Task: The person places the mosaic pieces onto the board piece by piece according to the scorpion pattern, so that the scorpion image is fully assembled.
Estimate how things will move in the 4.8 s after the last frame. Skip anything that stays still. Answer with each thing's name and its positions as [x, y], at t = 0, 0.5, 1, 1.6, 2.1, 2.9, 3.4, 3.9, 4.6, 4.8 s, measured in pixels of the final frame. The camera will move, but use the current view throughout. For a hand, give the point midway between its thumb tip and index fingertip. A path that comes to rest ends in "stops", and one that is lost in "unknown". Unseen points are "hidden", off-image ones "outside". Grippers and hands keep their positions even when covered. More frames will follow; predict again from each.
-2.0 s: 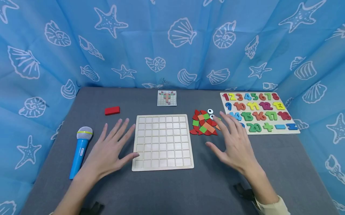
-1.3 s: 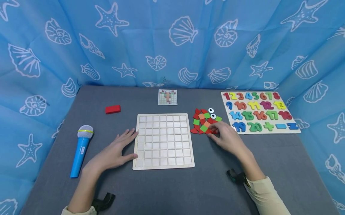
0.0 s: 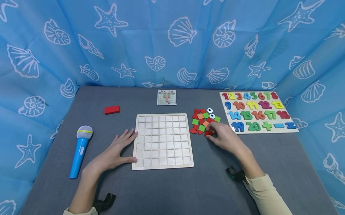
red quarter-circle mosaic piece: [208, 133] [195, 128] [183, 123] stops
green square mosaic piece: [206, 115] [206, 115] hidden hidden hidden [207, 115] [198, 117] [181, 122] [176, 124] [176, 124]
right hand: [210, 134] [198, 129] [187, 122] [187, 123] [205, 117] [209, 115] [203, 115] [185, 122] [180, 125] [181, 125]

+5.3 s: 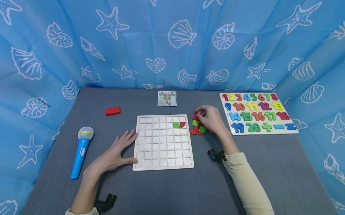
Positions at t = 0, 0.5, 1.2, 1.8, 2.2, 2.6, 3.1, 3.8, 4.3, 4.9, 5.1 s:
red quarter-circle mosaic piece: [203, 112] [203, 111] [197, 110] [177, 119] stops
right hand: [199, 113] [206, 112] [200, 110] [180, 117] [179, 119] [179, 119] [185, 118] [205, 120] [208, 120] [217, 115] [217, 116]

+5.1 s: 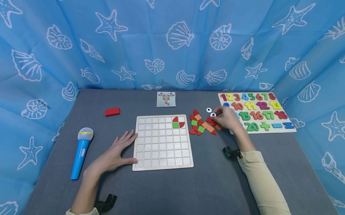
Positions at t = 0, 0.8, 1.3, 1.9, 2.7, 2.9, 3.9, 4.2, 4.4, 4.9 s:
round white eye piece: [213, 115] [183, 118] [169, 119] stops
red quarter-circle mosaic piece: [196, 112] [196, 112] [196, 112] [196, 112] hidden hidden [186, 112] [179, 119] [175, 121] [168, 126]
right hand: [216, 115] [187, 118] [172, 117] [171, 119] [176, 116] [186, 111] [188, 111] [180, 117] [176, 122] [170, 124]

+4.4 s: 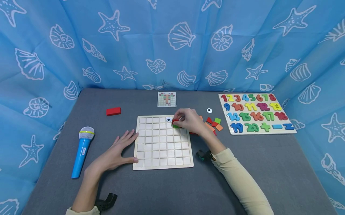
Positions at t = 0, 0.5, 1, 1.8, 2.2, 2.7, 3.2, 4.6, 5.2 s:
red quarter-circle mosaic piece: [175, 121] [169, 125] stops
orange square mosaic piece: [199, 118] [199, 118] [199, 118] [200, 118] [200, 118] [196, 116] [175, 121] [163, 126] [163, 126]
right hand: [177, 122] [171, 124] [169, 127] [187, 119] [203, 118] [199, 116] [180, 121] [192, 119] [195, 117]

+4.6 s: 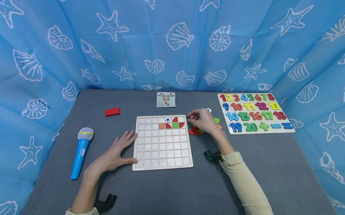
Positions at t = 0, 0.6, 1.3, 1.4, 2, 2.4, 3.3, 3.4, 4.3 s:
red quarter-circle mosaic piece: hidden [191, 117] [159, 123] [156, 125] stops
green square mosaic piece: [194, 123] [194, 123] [194, 123] [194, 123] [194, 123] [194, 123] [195, 123] [194, 125] [158, 126]
right hand: [191, 119] [195, 117] [164, 122] [161, 123] [157, 128] [163, 125] [196, 124] [196, 123] [163, 126]

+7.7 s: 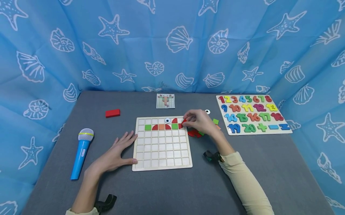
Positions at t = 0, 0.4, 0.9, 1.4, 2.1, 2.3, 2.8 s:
red quarter-circle mosaic piece: [184, 122] [161, 120] [149, 120] stops
right hand: [187, 121] [164, 120] [151, 118] [151, 121] [181, 122] [196, 121] [210, 122]

